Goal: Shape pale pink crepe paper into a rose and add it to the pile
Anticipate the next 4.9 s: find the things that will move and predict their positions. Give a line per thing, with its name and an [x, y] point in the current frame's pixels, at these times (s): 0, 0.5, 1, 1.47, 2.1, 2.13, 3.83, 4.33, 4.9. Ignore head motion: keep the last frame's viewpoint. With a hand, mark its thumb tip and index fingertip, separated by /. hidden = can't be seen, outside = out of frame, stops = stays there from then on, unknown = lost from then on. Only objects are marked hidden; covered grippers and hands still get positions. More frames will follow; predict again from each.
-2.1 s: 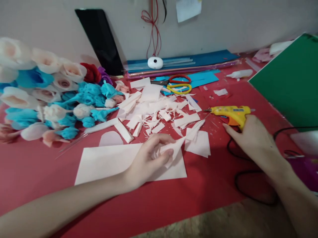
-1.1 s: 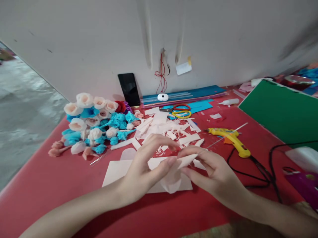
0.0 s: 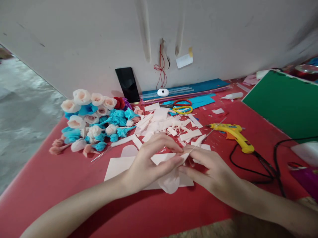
pale pink crepe paper rose: [171, 176] [173, 178] [185, 174] [191, 149] [189, 158] [189, 158] [174, 149] [172, 150] [190, 162]
left hand: [180, 156]/[182, 154] [181, 161]/[189, 147] [180, 162]/[179, 156] [171, 146]/[165, 144] [180, 172]/[184, 164] [180, 171]/[184, 166] [154, 152]/[159, 157] [157, 163]/[168, 170] [165, 152]/[167, 170]
right hand: [179, 167]/[180, 168] [180, 166]/[179, 168] [181, 166]/[177, 163] [190, 163]/[184, 134] [186, 166]/[180, 138] [186, 167]/[180, 138] [174, 173]/[175, 177] [177, 171]/[177, 179] [186, 159]/[179, 153]

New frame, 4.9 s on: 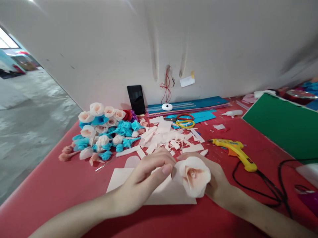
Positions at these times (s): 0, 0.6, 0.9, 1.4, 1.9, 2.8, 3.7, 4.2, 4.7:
pale pink crepe paper rose: [193, 176] [190, 163] [191, 163] [189, 161] [180, 157] [180, 159] [183, 165] [185, 173] [187, 180]
left hand: [171, 164]/[171, 182] [168, 156]/[175, 161] [171, 156]/[177, 160] [169, 171]/[169, 169] [158, 159]/[167, 163] [159, 164]/[166, 174] [161, 162]/[165, 167] [163, 170]/[161, 179] [167, 183]/[172, 187]
right hand: [189, 174]/[182, 166] [191, 164]/[189, 168] [192, 164]/[191, 168] [191, 162]/[189, 166] [179, 182]/[181, 186] [179, 185]/[179, 188] [180, 185]/[180, 190] [184, 184]/[183, 187] [183, 194]/[171, 190]

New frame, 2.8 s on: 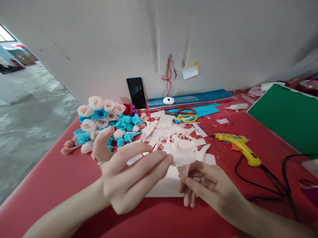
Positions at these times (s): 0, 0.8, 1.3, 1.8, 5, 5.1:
pale pink crepe paper rose: [183, 153] [186, 159] [188, 167] [189, 175] [186, 161] [189, 158]
left hand: [161, 159]/[168, 168] [163, 156]/[167, 162] [165, 165]/[163, 174] [170, 178]/[175, 182] unknown
right hand: [182, 179]/[181, 183] [182, 180]/[182, 184] [186, 178]/[185, 181] [185, 188]/[173, 184] [181, 185]/[185, 190] [182, 183]/[185, 186]

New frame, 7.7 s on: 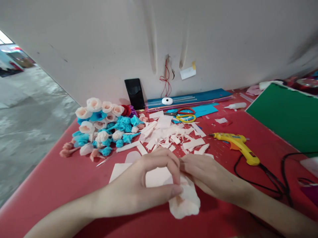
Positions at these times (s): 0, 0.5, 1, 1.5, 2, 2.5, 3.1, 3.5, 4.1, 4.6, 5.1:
pale pink crepe paper rose: [185, 200] [186, 197] [190, 184] [190, 184] [191, 186] [191, 186] [194, 188] [194, 187] stops
left hand: [182, 189]/[176, 188] [182, 179]/[177, 179] [178, 175]/[178, 167] [183, 185]/[180, 166] [184, 188]/[189, 165] [182, 182]/[188, 164] [184, 190]/[189, 170] [185, 189]/[189, 170] [175, 164]/[188, 158] [176, 196]/[202, 163] [192, 205]/[199, 175]
right hand: [185, 173]/[180, 177] [183, 178]/[181, 178] [185, 176]/[186, 177] [184, 178]/[186, 177] [184, 183]/[185, 180] [184, 185]/[189, 183] [184, 187]/[190, 186] [184, 186]/[186, 185] [187, 184]/[182, 182] [192, 184]/[182, 184] [190, 187]/[185, 190]

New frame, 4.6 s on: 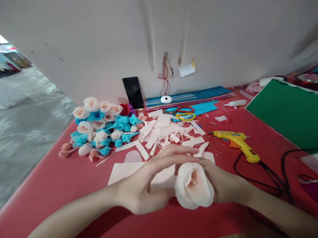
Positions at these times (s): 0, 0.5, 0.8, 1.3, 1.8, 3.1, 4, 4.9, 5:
pale pink crepe paper rose: [194, 185] [193, 184] [190, 184] [189, 185] [70, 114] [186, 191] [131, 80] [108, 97] [107, 98]
left hand: [174, 196]/[202, 162] [191, 204]/[199, 174] [191, 198]/[196, 176] [186, 195]/[196, 176] [75, 114]/[62, 105] [163, 214]/[170, 185] [105, 118]/[108, 109] [101, 119]/[104, 116] [102, 119]/[104, 115]
right hand: [191, 183]/[182, 183] [190, 186]/[184, 189] [183, 186]/[178, 180] [182, 185]/[171, 173] [172, 176]/[165, 172] [174, 194]/[176, 198] [116, 84]/[122, 89] [105, 102]/[104, 99] [105, 103]/[105, 101]

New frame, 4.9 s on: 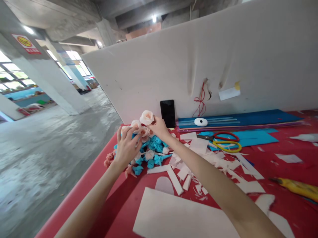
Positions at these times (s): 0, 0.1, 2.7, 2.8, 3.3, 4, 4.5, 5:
right hand: [146, 124]/[145, 121] [144, 124]/[144, 122] [169, 124]/[173, 119] [171, 126]/[174, 120] [169, 125]/[173, 121] [169, 125]/[174, 121] [169, 126]/[175, 120] [192, 148]/[193, 144]

